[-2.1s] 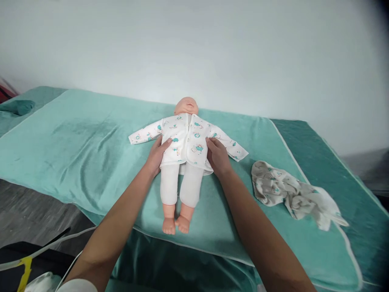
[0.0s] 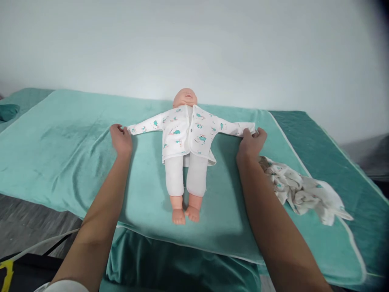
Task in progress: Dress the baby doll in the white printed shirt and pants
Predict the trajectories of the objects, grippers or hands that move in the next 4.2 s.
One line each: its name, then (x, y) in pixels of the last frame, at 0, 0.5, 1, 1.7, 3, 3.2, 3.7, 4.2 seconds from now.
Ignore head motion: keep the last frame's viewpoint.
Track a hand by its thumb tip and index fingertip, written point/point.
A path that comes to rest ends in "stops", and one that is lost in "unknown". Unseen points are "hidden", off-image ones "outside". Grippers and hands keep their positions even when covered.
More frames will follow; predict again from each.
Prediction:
white printed baby shirt: (188, 131) (188, 131) (191, 132) (193, 132) (186, 157) stops
white printed baby pants: (302, 191) (302, 191) (302, 191) (302, 191) (251, 205) (241, 213) (187, 255) (177, 253)
left hand: (124, 128)/(122, 128) (154, 143)/(155, 142) (164, 161)/(169, 154) (158, 151)/(153, 161) (191, 221)/(196, 202) (198, 216)/(204, 209) (167, 190)/(151, 158) (133, 150)/(127, 149)
right hand: (245, 129)/(255, 124) (204, 160)/(209, 152) (214, 162)/(215, 158) (212, 164)/(211, 158) (235, 172)/(228, 162) (230, 173)/(228, 159) (187, 227)/(178, 195) (186, 182)/(210, 184)

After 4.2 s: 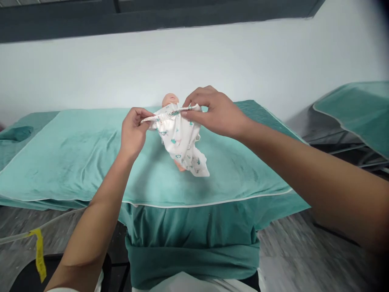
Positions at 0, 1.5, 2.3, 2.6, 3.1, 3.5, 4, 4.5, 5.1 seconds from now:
white printed baby pants: (181, 140) (180, 150) (181, 154) (181, 156) (183, 152) (176, 151) (182, 153) (180, 151) (177, 145)
left hand: (152, 119)/(150, 116) (185, 124)/(173, 131) (195, 141)/(192, 136) (186, 139)/(187, 130) (189, 156)/(192, 144) (182, 128)/(179, 125) (188, 146)/(181, 148) (181, 122)/(183, 120) (180, 115)/(183, 117)
right hand: (179, 114)/(188, 116) (183, 121)/(190, 116) (184, 116)/(182, 119) (193, 134)/(182, 138) (190, 130)/(192, 125) (186, 143)/(189, 140) (184, 124)/(182, 127) (184, 139)/(179, 140) (185, 132)/(179, 143)

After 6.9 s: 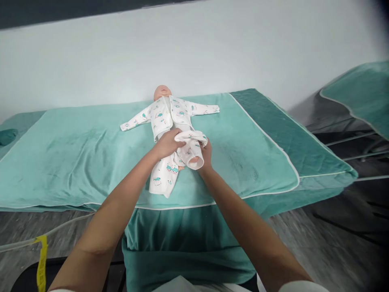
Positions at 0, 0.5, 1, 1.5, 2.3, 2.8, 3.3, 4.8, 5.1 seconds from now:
white printed baby pants: (178, 159) (173, 152) (168, 153) (171, 151) (172, 148) (171, 150) (169, 153) (175, 145) (171, 147)
left hand: (184, 143)/(185, 138) (179, 132)/(176, 130) (166, 130)/(163, 133) (170, 133)/(166, 134) (168, 132)/(167, 132) (167, 132)/(163, 134) (166, 130)/(164, 132) (170, 136)/(167, 134) (162, 131)/(160, 131)
right hand: (195, 140)/(196, 140) (191, 132)/(193, 130) (161, 137)/(166, 139) (170, 131)/(175, 133) (176, 123)/(178, 121) (170, 134)/(170, 130) (167, 147)/(169, 145) (173, 129)/(170, 134) (168, 144)/(169, 145)

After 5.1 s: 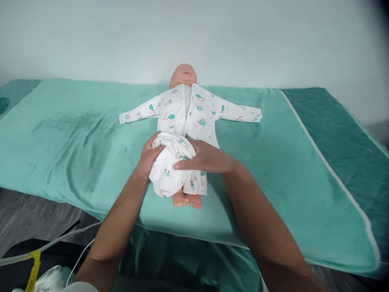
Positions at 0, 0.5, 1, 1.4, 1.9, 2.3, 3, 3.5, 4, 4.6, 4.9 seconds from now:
white printed baby shirt: (187, 111) (187, 111) (187, 111) (187, 111) (187, 111) (187, 111) (187, 111) (189, 113) (189, 116) (189, 119) (192, 116)
white printed baby pants: (177, 165) (187, 183) (188, 205) (182, 191) (179, 179) (177, 167) (183, 166) stops
left hand: (167, 142)/(166, 137) (185, 183)/(176, 185) (178, 216)/(175, 216) (165, 187)/(163, 192) (159, 161)/(156, 163) (163, 137)/(160, 141) (160, 131)/(160, 136) (166, 137)/(166, 132) (128, 126)/(127, 134) (134, 137)/(126, 132) (163, 143)/(162, 144)
right hand: (173, 167)/(174, 163) (184, 170)/(180, 170) (183, 181)/(185, 176) (180, 173)/(183, 173) (176, 170)/(182, 170) (180, 157)/(179, 159) (204, 137)/(207, 142) (199, 133)/(200, 138) (251, 134)/(251, 140) (250, 133)/(254, 145) (216, 155)/(222, 162)

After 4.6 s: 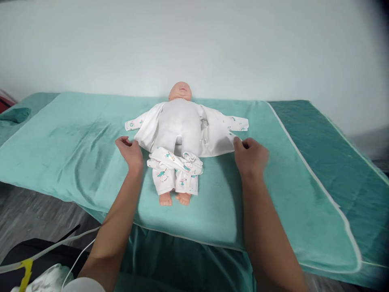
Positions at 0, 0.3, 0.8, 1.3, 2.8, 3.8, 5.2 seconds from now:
white printed baby shirt: (182, 127) (183, 116) stops
white printed baby pants: (176, 170) (176, 170) (176, 172) (183, 167) (182, 150) (183, 148) (180, 151)
left hand: (136, 142)/(128, 138) (160, 147)/(159, 148) (156, 156)/(159, 161) (164, 166)/(162, 165) (160, 125)/(159, 129) (167, 134)/(167, 128) (164, 129)/(162, 129)
right hand: (236, 140)/(240, 150) (203, 157)/(210, 164) (196, 170)/(202, 171) (207, 148)/(209, 146) (194, 132)/(197, 130) (196, 130)/(196, 136) (192, 130)/(195, 131)

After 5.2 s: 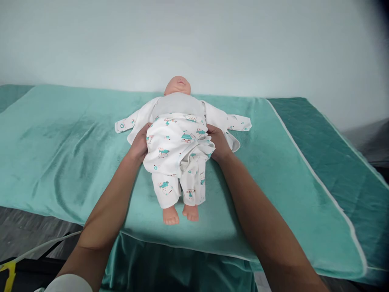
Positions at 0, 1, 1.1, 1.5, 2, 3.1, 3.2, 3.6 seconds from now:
left hand: (160, 131)/(158, 130) (167, 131)/(162, 127) (166, 130)/(160, 128) (159, 112)/(151, 117) (164, 113)/(162, 115) (165, 111)/(160, 113) (163, 107)/(158, 110) (159, 104)/(155, 108)
right hand: (194, 132)/(196, 133) (195, 132)/(200, 129) (194, 133)/(200, 130) (190, 133)/(199, 127) (191, 135)/(197, 128) (187, 113)/(195, 116) (185, 108)/(194, 111) (184, 105)/(189, 110)

